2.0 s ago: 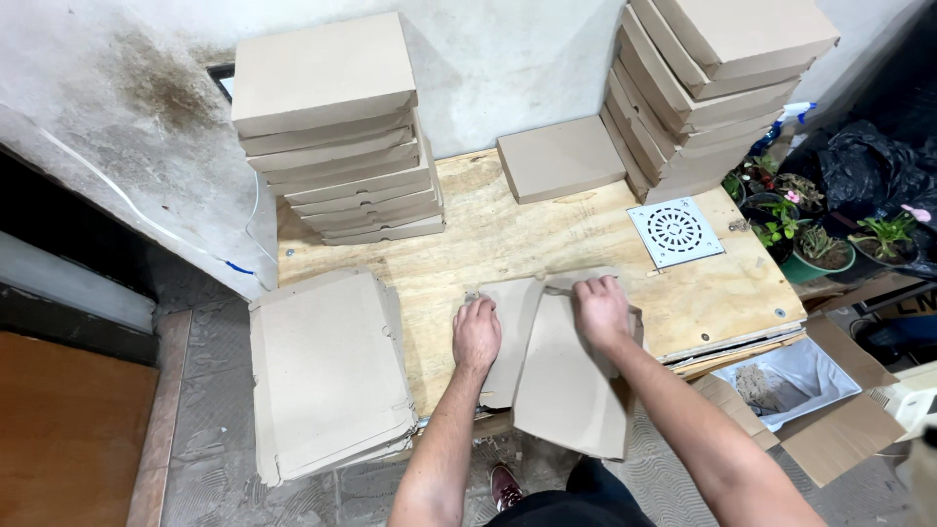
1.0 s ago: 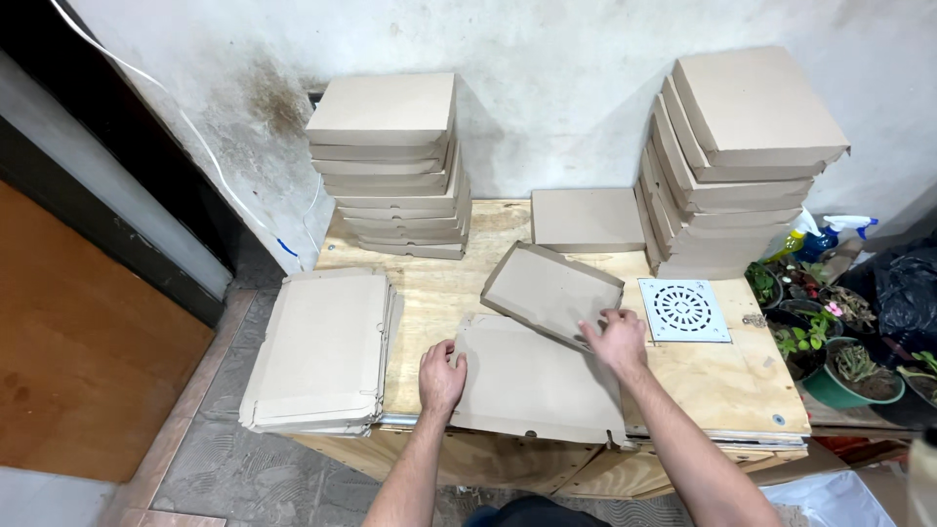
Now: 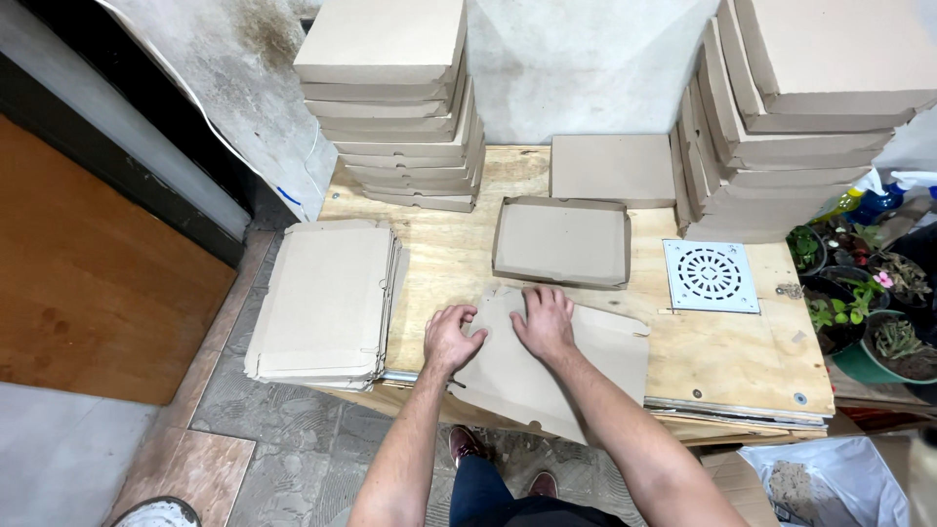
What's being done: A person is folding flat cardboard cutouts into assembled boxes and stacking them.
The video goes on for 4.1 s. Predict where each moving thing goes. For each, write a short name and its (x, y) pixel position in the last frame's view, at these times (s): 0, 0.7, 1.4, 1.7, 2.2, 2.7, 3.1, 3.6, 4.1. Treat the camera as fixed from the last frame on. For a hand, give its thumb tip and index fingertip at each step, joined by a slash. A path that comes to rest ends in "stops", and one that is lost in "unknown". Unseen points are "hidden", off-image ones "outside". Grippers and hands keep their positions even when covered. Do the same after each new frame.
notched cardboard box half: (553, 366) (554, 365) (552, 372) (560, 381) (572, 385) (563, 383) (560, 383) (561, 388) (565, 390)
left hand: (486, 332)/(476, 312) (485, 309)/(485, 294) (489, 299)/(489, 291) (495, 299)/(496, 298) (500, 304)/(498, 304) (497, 317)/(497, 302) (490, 319)/(494, 298) (487, 318)/(492, 305) (500, 313)/(505, 304)
right hand: (513, 314)/(524, 291) (507, 317)/(505, 300) (520, 318)/(519, 299) (564, 330)/(572, 318) (513, 365)/(512, 361) (507, 359)/(504, 352) (515, 332)/(512, 302) stops

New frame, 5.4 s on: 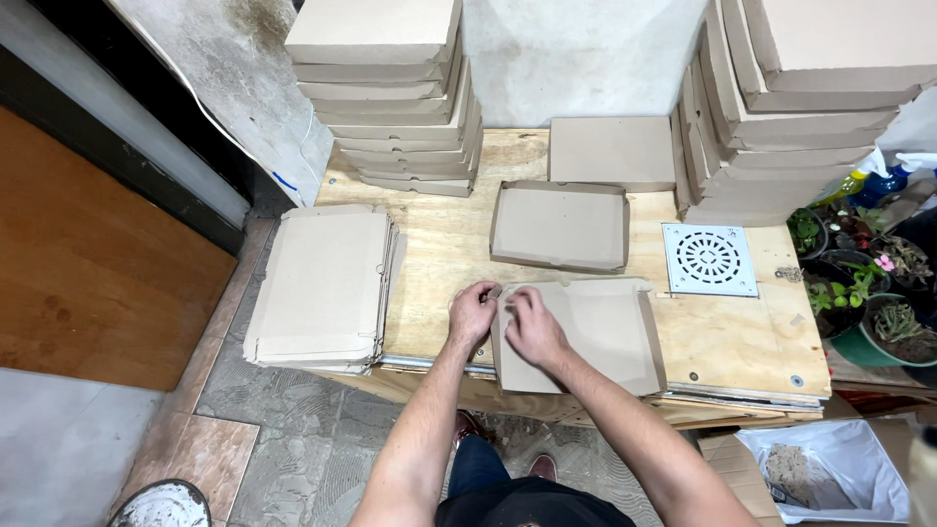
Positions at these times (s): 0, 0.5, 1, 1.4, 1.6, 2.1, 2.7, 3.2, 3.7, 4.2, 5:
notched cardboard box half: (578, 337) (579, 336) (576, 337) (575, 338) (577, 339) (579, 339) (573, 346) (571, 364) (570, 356) (571, 355) (561, 361)
right hand: (511, 323)/(506, 302) (514, 313)/(513, 289) (519, 311)/(517, 295) (518, 310)/(518, 296) (518, 311)/(517, 293) (521, 309)/(520, 289) (602, 299)/(604, 291) (505, 328)/(508, 331) (519, 311)/(510, 288) (520, 311)/(515, 298) (572, 295)/(571, 286)

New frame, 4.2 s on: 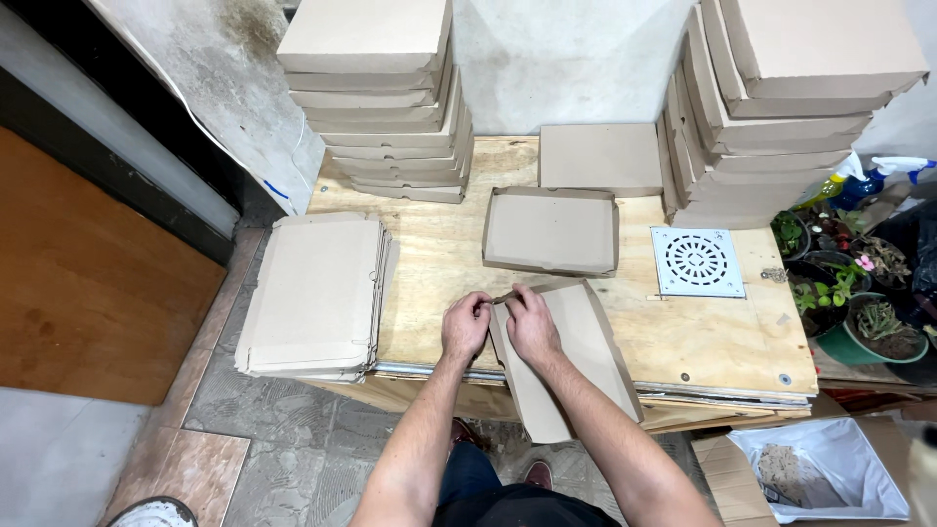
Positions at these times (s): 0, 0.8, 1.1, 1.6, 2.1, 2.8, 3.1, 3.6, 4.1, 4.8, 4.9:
folded cardboard box tray: (550, 230) (550, 230) (550, 230) (550, 230) (550, 230) (550, 230) (550, 230) (550, 230) (550, 230) (550, 230) (575, 254)
notched cardboard box half: (564, 359) (555, 365) (566, 361) (570, 325) (568, 240) (566, 216) (566, 223) (565, 224) (567, 220) (565, 240) (563, 248)
left hand: (489, 304)/(491, 299) (498, 314)/(498, 295) (500, 312)/(500, 295) (510, 292)/(493, 290) (486, 211)/(487, 206) (519, 222)/(499, 203) (510, 240)/(501, 222) (510, 257)/(498, 235) (505, 253)/(500, 239) (509, 278)/(501, 264) (507, 284)/(499, 271)
right hand: (513, 316)/(508, 303) (564, 300)/(562, 290) (606, 340)/(610, 333) (600, 283)/(588, 266) (658, 221)/(664, 205) (635, 225)/(643, 217) (621, 249)/(638, 238) (620, 255)/(635, 252) (633, 247)/(644, 237) (637, 262)/(639, 258) (638, 270)/(638, 266)

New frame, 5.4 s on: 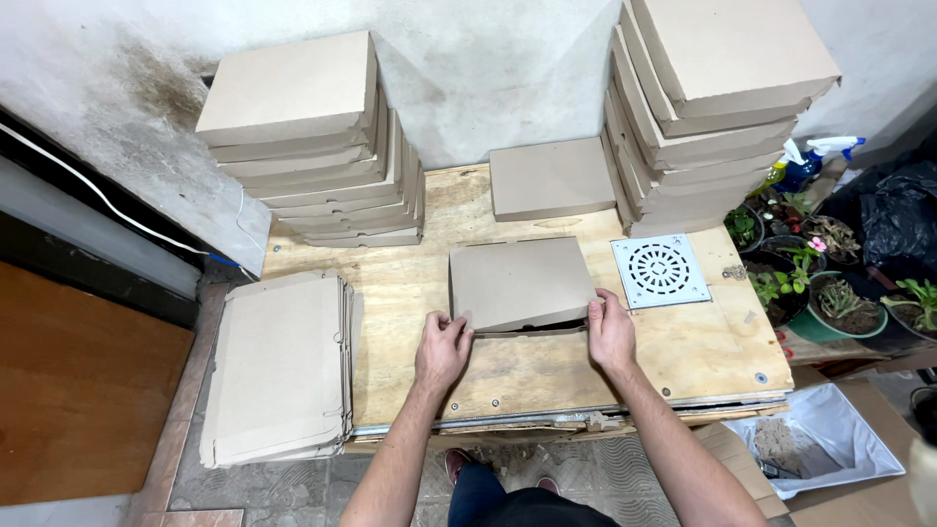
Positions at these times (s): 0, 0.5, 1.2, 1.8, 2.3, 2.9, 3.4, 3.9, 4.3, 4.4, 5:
folded cardboard box tray: (527, 329) (531, 323) (531, 323) (531, 323) (531, 323) (514, 283) (532, 314) (510, 281) (537, 256) (539, 242) (547, 174)
notched cardboard box half: (521, 284) (518, 281) (517, 278) (515, 275) (515, 278) (513, 277) (531, 319) hidden hidden hidden hidden
left hand: (473, 331)/(464, 321) (521, 325)/(481, 283) (508, 316)/(478, 284) (509, 315)/(476, 285) (498, 316)/(483, 294) (455, 329)/(439, 294) (437, 307)/(452, 297) (461, 300)/(445, 296) (488, 316)/(470, 295) (488, 317)/(468, 297) (498, 312)/(491, 303)
right hand: (594, 299)/(595, 292) (585, 303)/(583, 308) (584, 309)/(582, 308) (580, 305)/(584, 302) (565, 310)/(569, 292) (585, 312)/(591, 284) (602, 306)/(601, 284) (604, 298)/(583, 295) (560, 284)/(560, 292) (558, 271)/(555, 282) (557, 199)/(549, 205)

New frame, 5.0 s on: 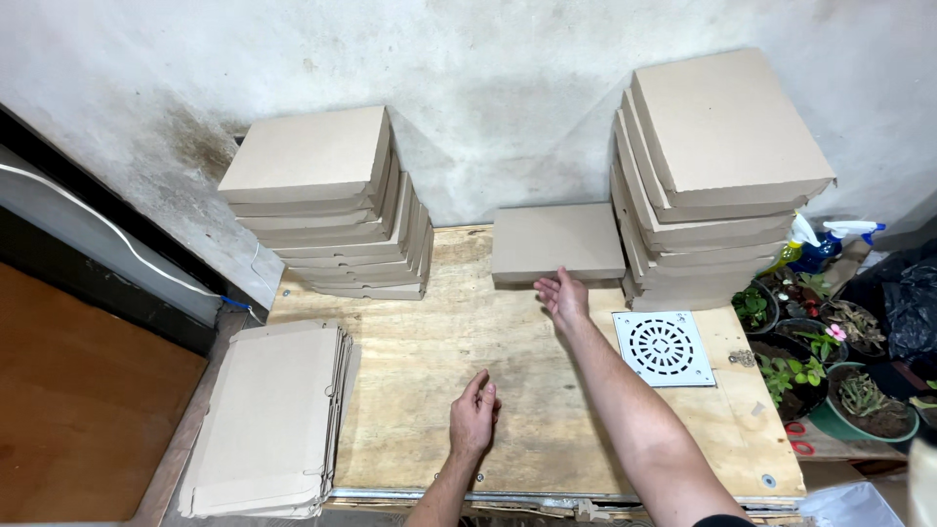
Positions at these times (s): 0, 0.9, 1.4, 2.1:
left hand: (492, 383)/(487, 370) (470, 410)/(472, 407) (334, 434)/(301, 405) (308, 430)/(313, 434)
right hand: (560, 270)/(553, 274) (509, 419)/(502, 412) (430, 424)/(427, 419) (318, 399)/(327, 402)

